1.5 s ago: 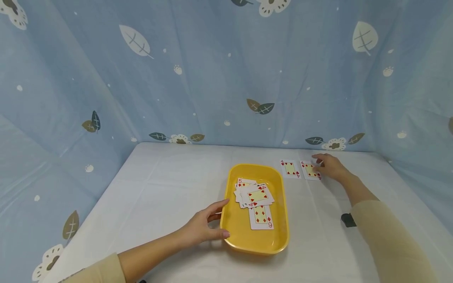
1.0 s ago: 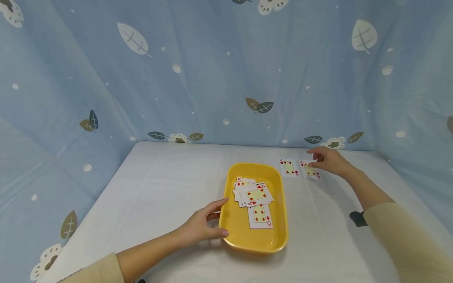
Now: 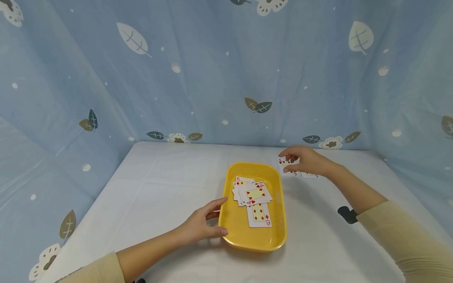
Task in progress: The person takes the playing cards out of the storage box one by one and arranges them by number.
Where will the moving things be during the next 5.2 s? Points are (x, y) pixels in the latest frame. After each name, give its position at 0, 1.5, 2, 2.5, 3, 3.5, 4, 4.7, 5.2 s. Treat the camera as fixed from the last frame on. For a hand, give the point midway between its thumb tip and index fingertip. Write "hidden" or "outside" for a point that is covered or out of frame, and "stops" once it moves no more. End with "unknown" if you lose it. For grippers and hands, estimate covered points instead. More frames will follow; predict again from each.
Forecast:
four of hearts playing card: (256, 193) (255, 195) (254, 195) (255, 194) (255, 189) (253, 179) (261, 172) (284, 162) (298, 157)
right hand: (281, 165) (248, 198) (249, 198) (250, 195) (246, 181) (251, 171) (266, 163) (288, 153) (303, 149)

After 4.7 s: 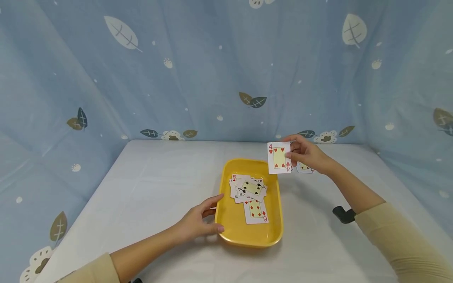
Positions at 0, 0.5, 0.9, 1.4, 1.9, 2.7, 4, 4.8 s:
four of hearts playing card: (280, 158) (293, 152) (306, 150) (320, 150) (327, 155) (327, 161) (323, 164) (323, 165)
right hand: (283, 149) (299, 144) (312, 142) (326, 142) (333, 147) (332, 154) (328, 158) (331, 158)

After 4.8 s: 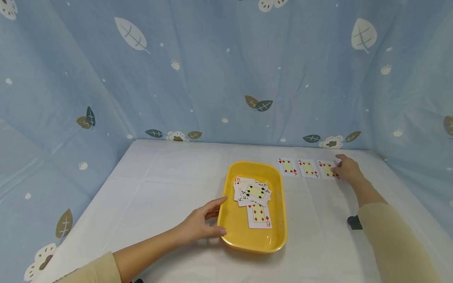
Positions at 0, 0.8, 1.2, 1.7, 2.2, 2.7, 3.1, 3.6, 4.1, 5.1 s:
right hand: (337, 163) (314, 160) (302, 157) (286, 156) (269, 161) (254, 177) (250, 185) (248, 190) (247, 195) (247, 190)

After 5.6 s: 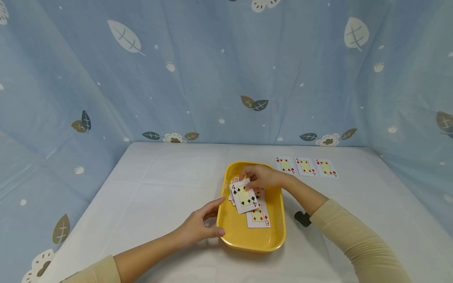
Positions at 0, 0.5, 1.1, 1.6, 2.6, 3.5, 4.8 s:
four of spades playing card: (244, 196) (241, 189) (252, 180) (265, 174) (300, 164) (330, 158) (352, 161)
right hand: (241, 187) (242, 179) (254, 169) (268, 163) (306, 154) (337, 149) (358, 151)

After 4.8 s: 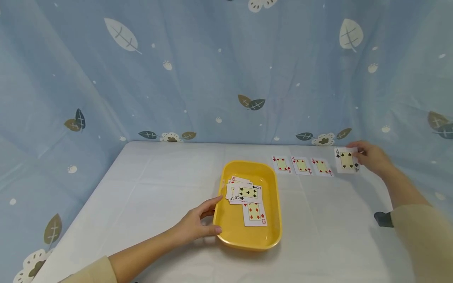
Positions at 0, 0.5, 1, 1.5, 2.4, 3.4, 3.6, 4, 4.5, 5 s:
right hand: (352, 150) (352, 156) (348, 160) (349, 163) (327, 162) (288, 157) (281, 158) (263, 160) (244, 174) (240, 189)

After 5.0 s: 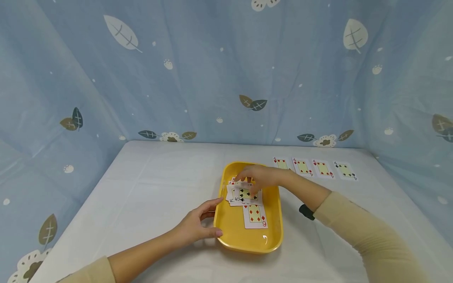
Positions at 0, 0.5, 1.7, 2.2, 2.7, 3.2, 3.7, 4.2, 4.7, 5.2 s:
five of clubs playing card: (248, 195) (248, 195) (251, 195) (245, 195) (242, 190) (243, 187) (254, 182) (274, 176) (293, 173) (301, 175)
right hand: (241, 190) (241, 195) (242, 193) (241, 187) (239, 181) (244, 178) (257, 171) (278, 166) (298, 163) (307, 166)

